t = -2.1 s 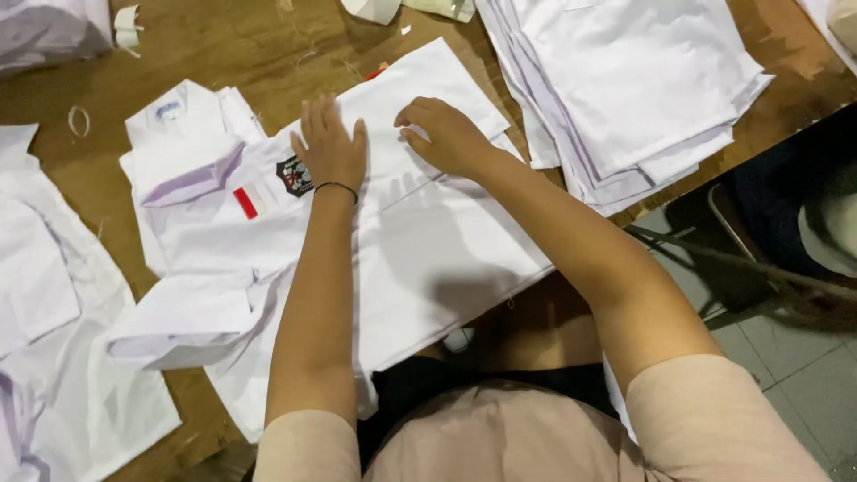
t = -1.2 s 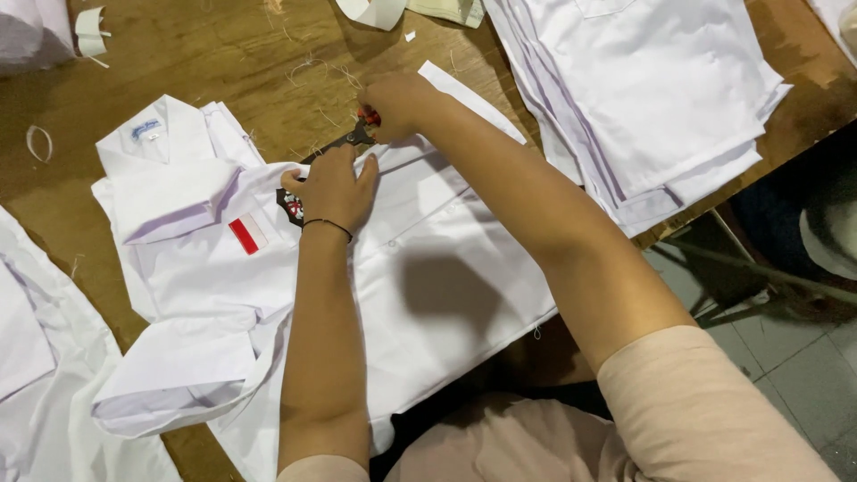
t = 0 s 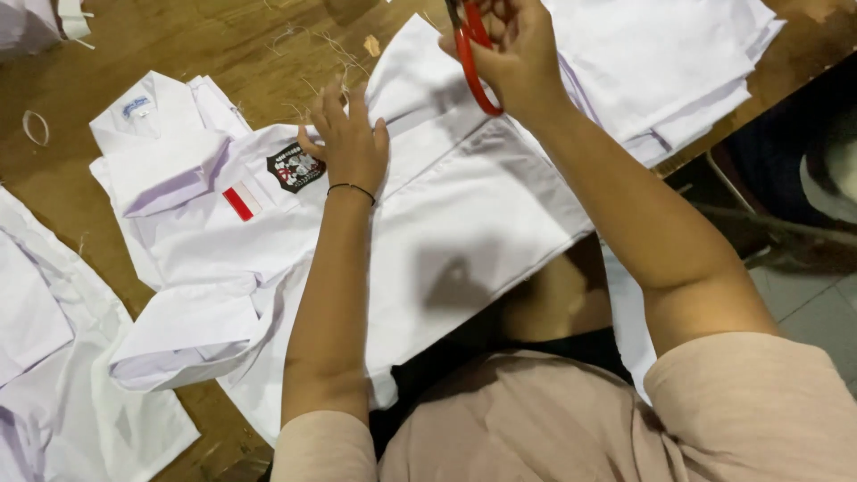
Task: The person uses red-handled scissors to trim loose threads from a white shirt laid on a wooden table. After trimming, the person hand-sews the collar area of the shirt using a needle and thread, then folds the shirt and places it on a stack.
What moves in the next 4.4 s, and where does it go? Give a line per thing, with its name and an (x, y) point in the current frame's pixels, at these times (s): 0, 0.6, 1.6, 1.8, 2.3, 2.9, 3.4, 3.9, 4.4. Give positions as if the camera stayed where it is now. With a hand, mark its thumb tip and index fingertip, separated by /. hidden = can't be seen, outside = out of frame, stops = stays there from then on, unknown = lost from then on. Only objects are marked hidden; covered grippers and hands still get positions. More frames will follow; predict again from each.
red-handled scissors: (457, 11) (604, 219) (603, 282) (600, 282) (598, 282) (602, 282) (609, 251) (531, 253) (513, 261)
white shirt with badge and flag patch: (359, 225) (359, 241) (354, 237) (354, 234) (354, 233) (354, 231) (365, 232) (365, 232) (356, 243)
left hand: (381, 127)/(366, 95) (523, 292)/(541, 256) (519, 273)/(510, 270) (523, 272)/(513, 273) (523, 274)/(518, 276) (522, 272)/(517, 276) (380, 344)/(384, 345) (218, 458)/(228, 435) (228, 361)/(174, 350)
right hand: (449, 36)/(475, 3) (603, 253)/(616, 222) (630, 304)/(630, 276) (625, 305)/(629, 275) (626, 303)/(627, 277) (630, 304)/(632, 284) (614, 285)/(628, 256) (542, 283)/(548, 260) (522, 292)/(527, 270)

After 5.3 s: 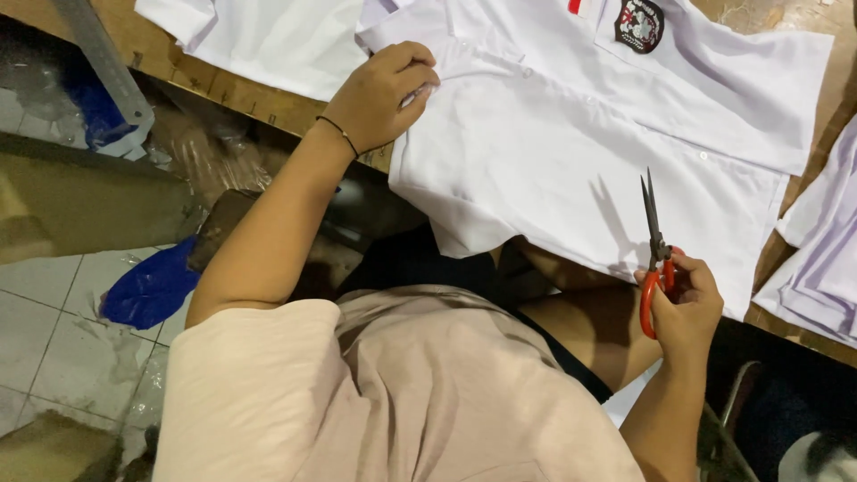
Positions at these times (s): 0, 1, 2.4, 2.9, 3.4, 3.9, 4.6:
red-handled scissors: (657, 248) (651, 251) (644, 239) (602, 170) (586, 141) (588, 128) (586, 127)
left hand: (427, 87)/(435, 85) (395, 118)/(375, 121) (500, 65)/(505, 76) (515, 77)/(518, 69) (504, 57)/(508, 70) (497, 66)/(510, 65) (510, 69)/(511, 77)
right hand: (641, 277)/(664, 259) (633, 279)/(658, 262) (631, 268)/(659, 253) (601, 202)/(624, 184) (596, 171)/(615, 152) (601, 155)/(619, 131) (602, 149)/(616, 130)

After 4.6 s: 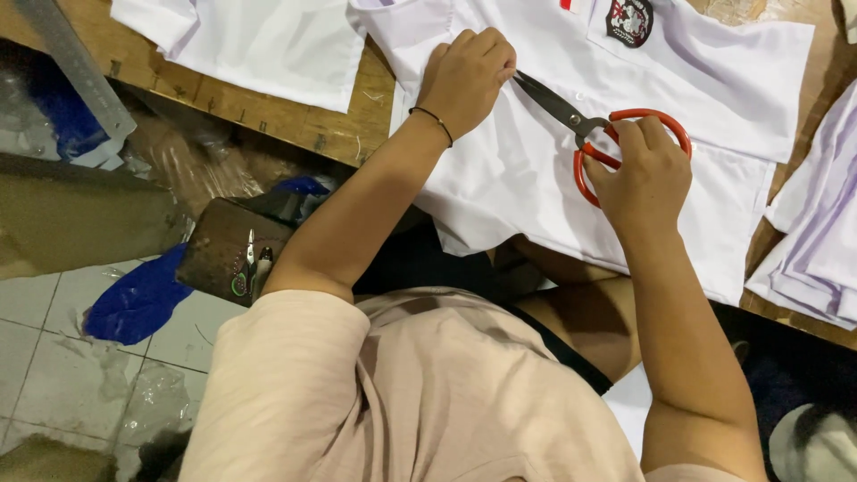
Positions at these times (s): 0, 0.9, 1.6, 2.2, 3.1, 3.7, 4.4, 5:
red-handled scissors: (581, 125) (579, 120) (657, 152) (682, 196) (664, 203) (661, 201) (667, 205) (665, 206)
white shirt with badge and flag patch: (592, 110) (593, 110) (598, 121) (600, 123) (606, 122) (597, 121) (605, 122) (588, 119)
left hand: (504, 68)/(505, 76) (466, 75)/(505, 66) (503, 54)/(500, 64) (520, 83)/(515, 80) (517, 54)/(517, 54) (505, 77)/(493, 73) (549, 36)/(526, 58) (559, 75)/(540, 79)
right hand: (598, 146)/(612, 127) (601, 138)/(610, 124) (636, 180)/(670, 167) (657, 216)/(681, 210) (643, 225)/(668, 215) (628, 219)/(665, 213) (632, 220)/(669, 215) (630, 229)/(670, 214)

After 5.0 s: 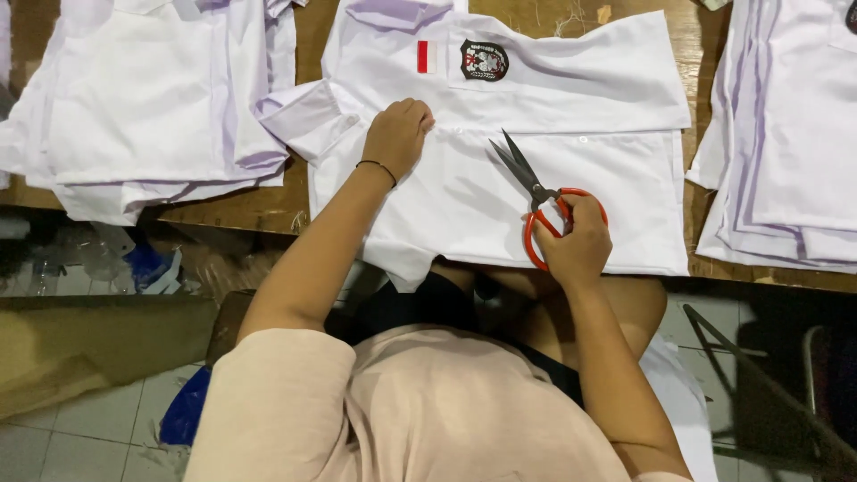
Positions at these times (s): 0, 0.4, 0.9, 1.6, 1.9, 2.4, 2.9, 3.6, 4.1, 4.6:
red-handled scissors: (538, 194) (538, 194) (536, 190) (624, 54) outside outside (548, 6) stops
white shirt with badge and flag patch: (489, 145) (489, 145) (480, 141) (480, 141) (480, 141) (480, 141) (476, 141) (494, 138) (500, 120) (482, 124)
left hand: (432, 119)/(423, 127) (461, 132)/(465, 125) (364, 179)/(362, 159) (339, 178)/(346, 167) (340, 169)/(342, 158) (336, 164)/(342, 157) (333, 168)/(339, 164) (320, 134)/(304, 121) (335, 97)/(334, 80) (367, 272)/(366, 231)
right hand: (532, 224)/(559, 201) (531, 223)/(557, 201) (529, 220)/(555, 197) (628, 89)/(648, 70) (588, 17)/outside (568, 6)/outside (613, 33)/(623, 25) (682, 160)/(689, 174) (691, 125)/(698, 137) (419, 257)/(432, 237)

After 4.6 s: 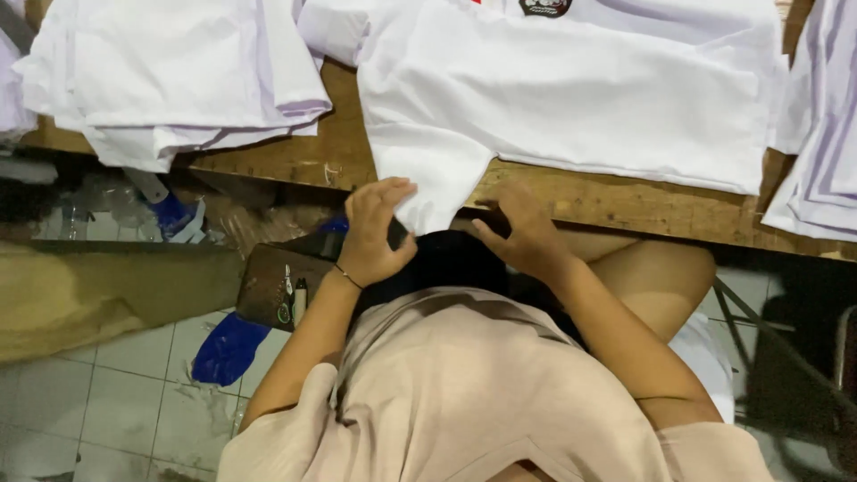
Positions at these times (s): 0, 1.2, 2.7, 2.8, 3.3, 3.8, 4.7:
white shirt with badge and flag patch: (549, 74) (522, 88) (532, 93) (532, 94) (527, 95) (525, 104) (516, 89)
left hand: (412, 233)/(413, 190) (403, 224)/(414, 222) (409, 234)/(409, 215) (409, 229)/(409, 220) (387, 201)/(393, 195) (361, 92)/(361, 74) (328, 64)/(325, 69)
right hand: (467, 220)/(482, 199) (484, 211)/(467, 215) (484, 251)/(480, 250) (489, 248)/(483, 247) (501, 255)/(498, 254) stops

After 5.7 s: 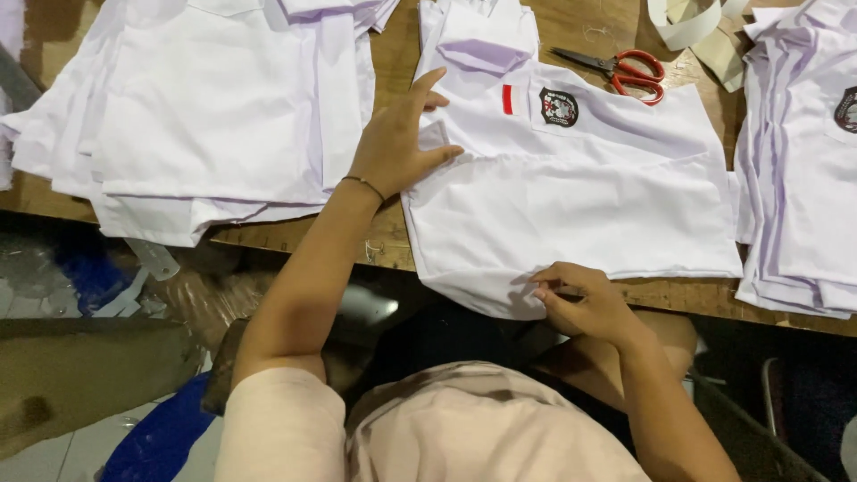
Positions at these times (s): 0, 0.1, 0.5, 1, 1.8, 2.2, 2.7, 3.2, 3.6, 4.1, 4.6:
white shirt with badge and flag patch: (556, 181) (556, 180) (554, 184) (558, 185) (575, 181) (587, 182) (600, 183) (602, 180) (604, 174) stops
left hand: (461, 151)/(441, 73) (461, 154)/(450, 99) (442, 174)/(437, 177) (441, 199)/(438, 192) (461, 212)/(458, 191) (476, 169)/(467, 162) (499, 147)/(478, 144) (497, 144)/(477, 163) (501, 131)/(500, 141) (504, 136)/(494, 133) (510, 130)/(500, 120)
right hand: (534, 293)/(530, 283) (531, 288)/(525, 277) (518, 220)/(517, 212) (474, 174)/(464, 155) (477, 146)/(471, 137) (486, 137)/(489, 132) (498, 137)/(503, 140) (504, 138)/(513, 139) (512, 135)/(529, 129) (521, 124)/(525, 127) (520, 127)/(523, 127)

